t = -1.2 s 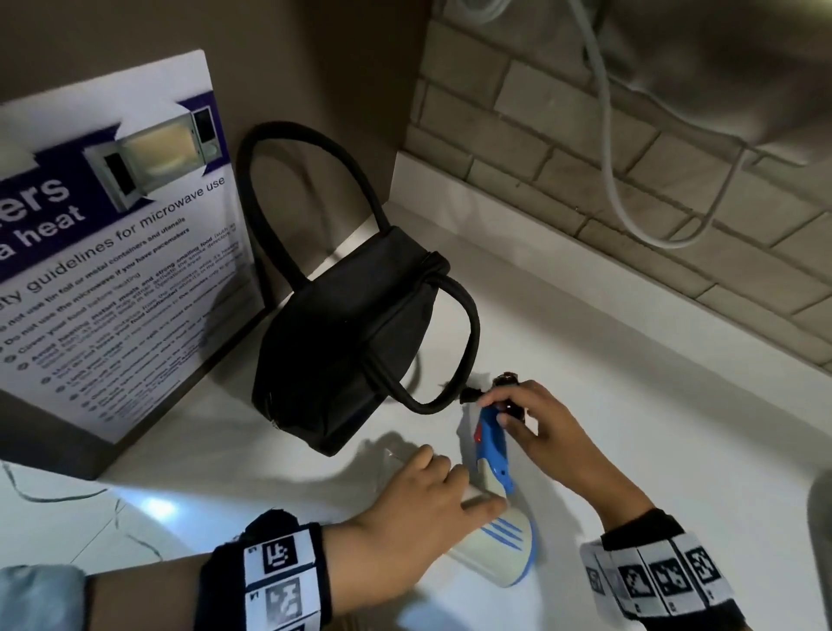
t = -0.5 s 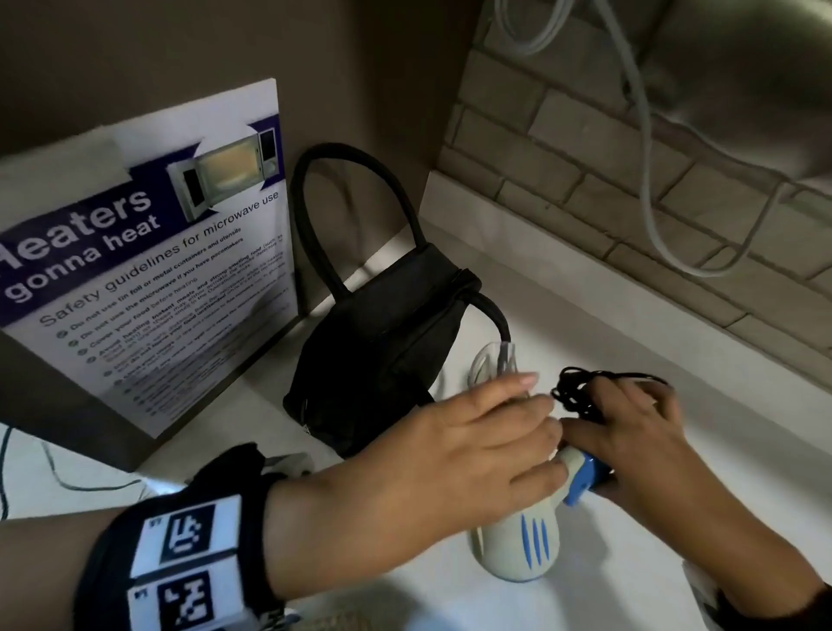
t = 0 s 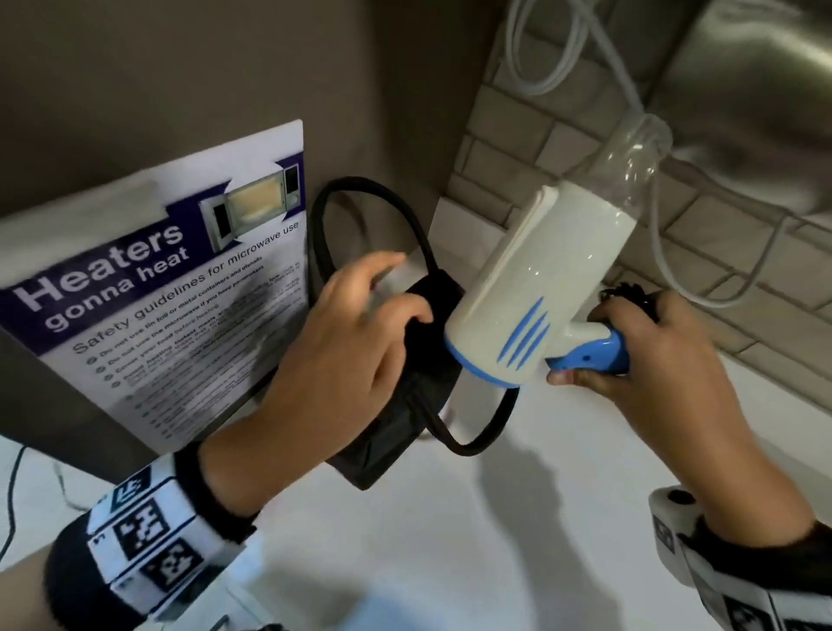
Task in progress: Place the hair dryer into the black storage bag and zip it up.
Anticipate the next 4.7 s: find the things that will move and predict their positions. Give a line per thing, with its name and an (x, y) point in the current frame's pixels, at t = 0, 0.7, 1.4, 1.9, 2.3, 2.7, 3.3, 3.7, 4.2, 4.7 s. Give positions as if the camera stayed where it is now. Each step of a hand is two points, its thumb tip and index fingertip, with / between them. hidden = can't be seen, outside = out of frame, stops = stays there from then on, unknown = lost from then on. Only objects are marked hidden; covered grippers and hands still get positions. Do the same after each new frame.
white and blue hair dryer: (546, 284) (378, 406) (384, 403) (376, 397) (376, 395) (369, 395) (357, 396) (357, 396) hidden hidden
black zippered storage bag: (406, 377) (399, 374) (405, 376) (405, 369) (405, 368) (395, 365) (385, 374) (386, 374) (383, 370) (396, 367)
left hand: (394, 331)/(423, 317) (372, 315)/(364, 306) (377, 321)/(371, 317) (364, 361)/(370, 316) (364, 375)/(366, 340) (383, 334)/(373, 329) (338, 417)/(301, 455) (341, 426)/(340, 444) (346, 396)/(347, 421) (383, 410)/(359, 386)
right hand: (545, 375)/(590, 332) (450, 336)/(424, 340) (416, 388)/(389, 374) (405, 364)/(376, 347) (404, 365)/(415, 386) (411, 338)/(409, 337) (416, 347)/(404, 346) (410, 354)/(393, 364) (403, 356)/(393, 354) (381, 366)/(382, 367)

